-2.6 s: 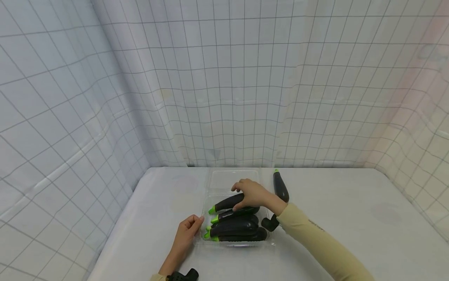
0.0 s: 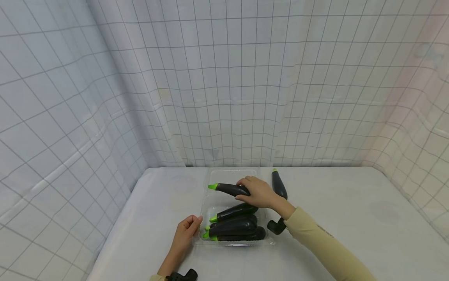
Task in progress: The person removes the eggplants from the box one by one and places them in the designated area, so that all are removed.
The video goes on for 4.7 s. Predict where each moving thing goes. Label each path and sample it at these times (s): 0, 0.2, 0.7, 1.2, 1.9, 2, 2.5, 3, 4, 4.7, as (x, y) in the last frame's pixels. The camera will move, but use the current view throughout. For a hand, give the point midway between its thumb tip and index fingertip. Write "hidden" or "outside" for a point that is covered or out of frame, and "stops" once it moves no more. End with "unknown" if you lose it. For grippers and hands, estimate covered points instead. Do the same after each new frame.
dark eggplant with green stem: (234, 190) (235, 189) (241, 182) (252, 173) (272, 166) (275, 165) (285, 166) (293, 171) (295, 180) (294, 181)
right hand: (229, 192) (230, 191) (236, 185) (247, 176) (265, 168) (268, 167) (278, 168) (286, 172) (289, 181) (288, 182)

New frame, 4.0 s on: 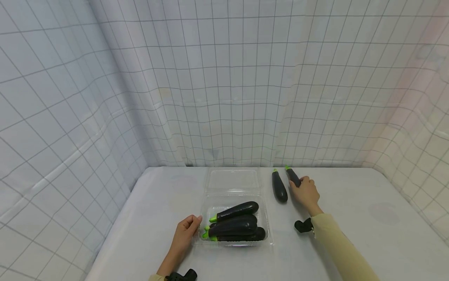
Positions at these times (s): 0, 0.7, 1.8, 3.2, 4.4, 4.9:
right hand: (289, 182) (288, 182) (288, 183) (285, 173) (242, 180) (223, 201)

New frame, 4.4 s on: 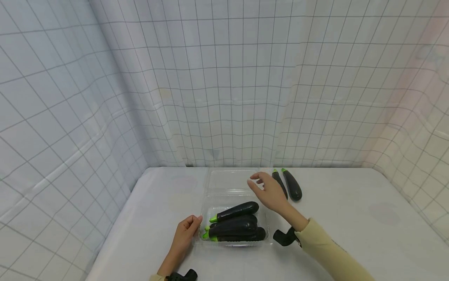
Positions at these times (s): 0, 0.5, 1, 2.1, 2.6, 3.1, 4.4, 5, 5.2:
dark eggplant with green stem: (231, 228) (231, 228) (230, 228) (231, 229) (230, 228) (231, 228) (239, 207) (251, 195) (257, 192)
right hand: (242, 180) (224, 201) (218, 222) (220, 228) (220, 229) (222, 227) (230, 208) (242, 195) (248, 191)

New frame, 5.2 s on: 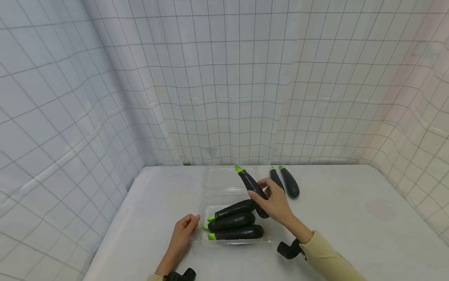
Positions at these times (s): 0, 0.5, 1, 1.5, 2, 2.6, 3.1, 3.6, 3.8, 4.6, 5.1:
dark eggplant with green stem: (255, 190) (267, 184) (282, 178) (296, 173) (305, 174) (305, 178) (304, 181) stops
right hand: (246, 190) (259, 182) (274, 176) (289, 172) (297, 170) (297, 174) (298, 178) stops

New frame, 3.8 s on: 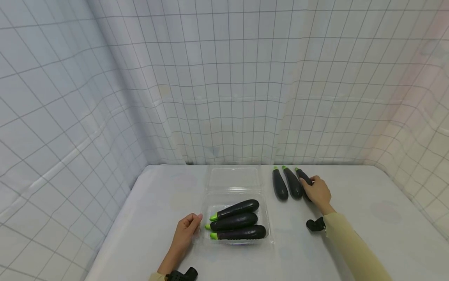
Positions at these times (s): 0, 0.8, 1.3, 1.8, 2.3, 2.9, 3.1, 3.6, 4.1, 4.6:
right hand: (299, 180) (301, 180) (302, 180) (302, 175) (284, 169) (246, 182) (239, 187) (228, 198) (224, 203) (225, 208)

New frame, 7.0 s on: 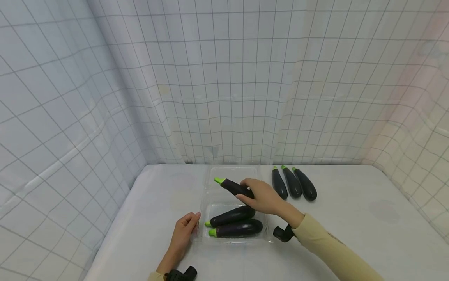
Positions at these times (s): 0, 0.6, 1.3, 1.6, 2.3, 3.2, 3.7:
dark eggplant with green stem: (240, 191) (263, 186) (280, 203) (284, 212) (290, 225) stops
right hand: (231, 191) (253, 182) (272, 199) (276, 207) (282, 220) (283, 221) (281, 217)

